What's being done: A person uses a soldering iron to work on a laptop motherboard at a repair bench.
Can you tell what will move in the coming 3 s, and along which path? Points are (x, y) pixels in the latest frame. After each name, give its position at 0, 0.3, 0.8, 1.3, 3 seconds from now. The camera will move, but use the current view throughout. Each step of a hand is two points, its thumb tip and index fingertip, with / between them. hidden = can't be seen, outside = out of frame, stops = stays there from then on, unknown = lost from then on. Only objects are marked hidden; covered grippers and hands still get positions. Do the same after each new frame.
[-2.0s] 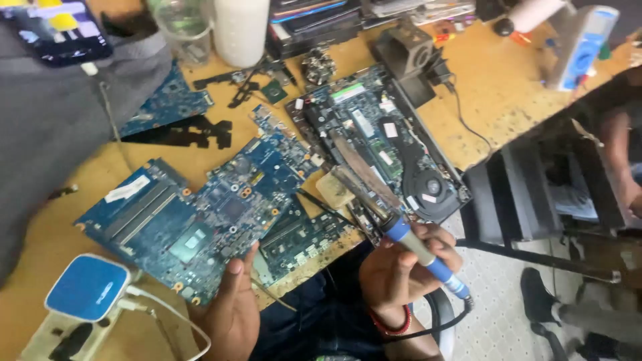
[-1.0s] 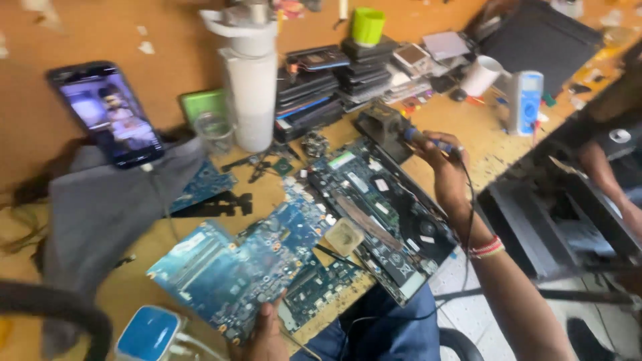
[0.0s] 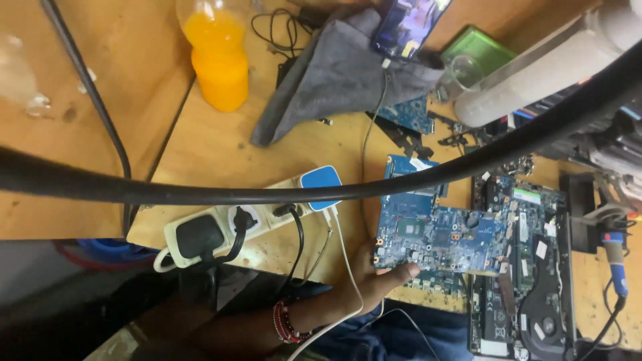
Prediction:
blue laptop motherboard: (436, 229) (401, 168) (436, 216) (437, 215) (410, 219)
left hand: (416, 263)/(414, 236) (415, 266)/(405, 225) (406, 258)/(394, 226) (420, 275)/(417, 251) (387, 264)/(350, 207)

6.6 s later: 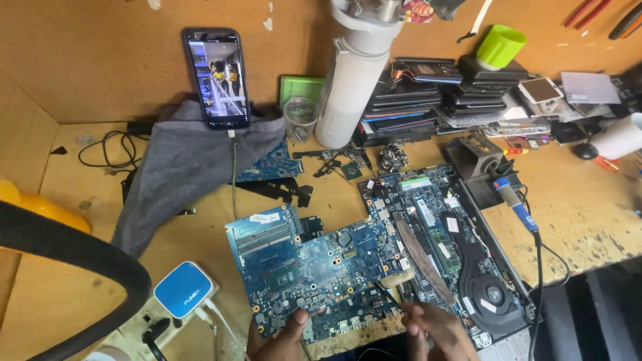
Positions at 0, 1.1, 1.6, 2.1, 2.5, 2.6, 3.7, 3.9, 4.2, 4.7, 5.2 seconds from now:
blue laptop motherboard: (311, 261) (304, 264) (307, 268) (307, 268) (308, 268) (306, 266) (281, 260) (278, 263) (274, 263) (269, 266) (268, 264)
blue-handled soldering iron: (513, 201) (513, 201) (517, 197) (543, 204) (566, 239) (575, 253) (436, 284) (437, 286) (430, 280) (437, 280) (436, 273)
left hand: (295, 311)/(251, 314) (289, 308)/(244, 307) (292, 308)/(245, 283) (290, 310)/(238, 285) (293, 312)/(240, 284) (293, 314)/(239, 286) (266, 324)/(268, 348) (262, 318)/(265, 354) (258, 317)/(260, 352) (255, 322)/(258, 346) (252, 322)/(259, 328)
right hand: (406, 329)/(403, 326) (513, 231)/(503, 223) (540, 216)/(542, 212) (586, 223)/(580, 227) (635, 274)/(620, 270) outside/(619, 272) (459, 309)/(470, 297) (459, 307)/(472, 294) (461, 308)/(475, 293) (470, 308)/(481, 289) (468, 304)/(477, 283)

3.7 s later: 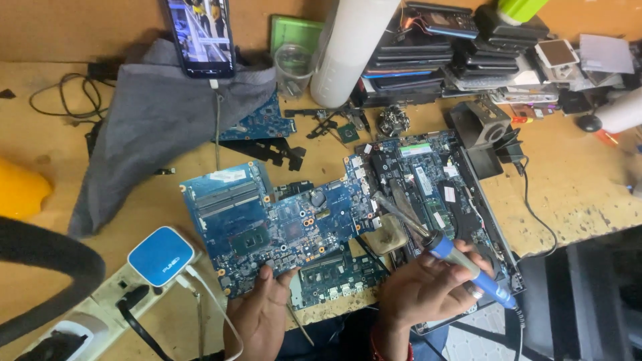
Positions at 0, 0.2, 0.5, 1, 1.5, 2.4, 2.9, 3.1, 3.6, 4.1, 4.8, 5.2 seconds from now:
blue laptop motherboard: (278, 223) (275, 225) (270, 226) (265, 229) (264, 226) (265, 227) (267, 227) (267, 227) (267, 225) (269, 226) (265, 225) (263, 227)
blue-handled soldering iron: (448, 252) (449, 255) (442, 249) (450, 251) (447, 244) (438, 244) (434, 245) (434, 246) (432, 246) (434, 249) (431, 244) (432, 241)
left hand: (262, 286)/(266, 309) (259, 280)/(262, 314) (254, 279)/(257, 313) (251, 284)/(255, 307) (248, 284)/(256, 290) (253, 285)/(259, 308) (254, 286)/(259, 310) (254, 285)/(259, 307) (256, 277)/(260, 316) (265, 279)/(258, 324) (268, 280)/(250, 323) (265, 278)/(252, 325)
right hand: (464, 275)/(475, 264) (463, 273)/(477, 261) (465, 274)/(479, 260) (475, 275)/(487, 256) (473, 270)/(483, 250) (467, 270)/(477, 249) (464, 270)/(473, 252) (465, 271)/(475, 252) (462, 268)/(474, 250) (463, 269)/(471, 261) (458, 260)/(465, 253) (457, 257)/(467, 252)

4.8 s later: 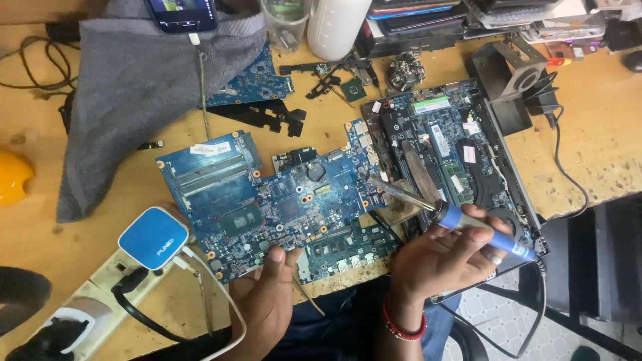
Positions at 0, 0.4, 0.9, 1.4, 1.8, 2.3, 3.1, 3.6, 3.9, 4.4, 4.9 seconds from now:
blue laptop motherboard: (269, 199) (266, 201) (264, 199) (266, 202) (273, 206) (276, 206) (295, 186) (281, 185) stops
blue-handled soldering iron: (454, 218) (455, 214) (455, 204) (453, 210) (448, 213) (448, 213) (458, 230) (453, 228) stops
left hand: (275, 256)/(259, 299) (272, 255)/(261, 301) (265, 258)/(265, 302) (255, 259)/(262, 294) (272, 256)/(259, 291) (282, 257)/(263, 292) (283, 234)/(276, 213) (277, 238)/(274, 235) (276, 240)/(271, 241) (275, 241)/(267, 234) (272, 241)/(264, 235)
right hand: (484, 233)/(493, 224) (482, 229)/(494, 223) (466, 227)/(495, 217) (473, 236)/(487, 220) (473, 234)/(482, 218) (473, 235)/(481, 219) (479, 256)/(491, 244) (478, 255)/(489, 236) (476, 252)/(485, 237) (477, 249)/(482, 233) (471, 247)/(481, 239)

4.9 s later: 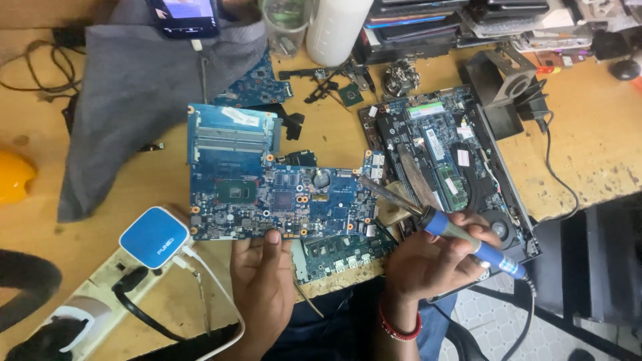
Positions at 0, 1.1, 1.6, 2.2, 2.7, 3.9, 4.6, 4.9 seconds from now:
blue-handled soldering iron: (443, 227) (446, 233) (439, 235) (438, 234) (455, 238) (447, 233) (449, 225) (450, 215)
left hand: (271, 238)/(263, 233) (268, 245)/(259, 251) (268, 244)/(263, 243) (268, 243)/(261, 245) (267, 242)/(258, 250) (270, 242)/(259, 250) (269, 242)/(260, 253) (269, 243)/(259, 256)
right hand: (463, 242)/(472, 235) (481, 253)/(481, 240) (470, 251)/(472, 239) (471, 251)/(472, 237) (489, 260)/(492, 242) (484, 249)/(483, 236) (486, 237)/(481, 226) (478, 244)/(483, 227)

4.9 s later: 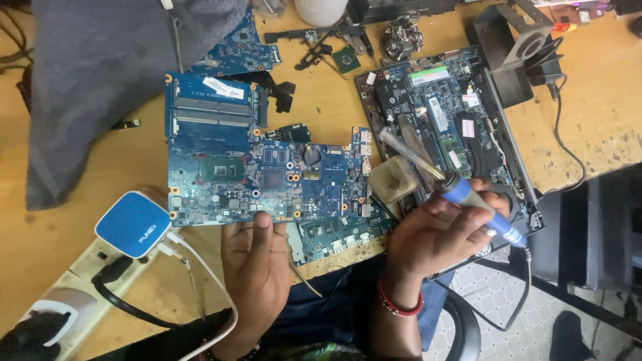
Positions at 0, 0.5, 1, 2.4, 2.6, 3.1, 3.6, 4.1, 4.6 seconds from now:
blue-handled soldering iron: (456, 191) (461, 197) (463, 203) (459, 203) stops
right hand: (486, 222)/(492, 203) (470, 221)/(503, 209) (486, 223)/(515, 199) (482, 218)/(524, 191) (482, 218)/(522, 189) (483, 215)/(520, 190) (476, 206)/(510, 189) (479, 207)/(509, 191) (484, 210)/(510, 191)

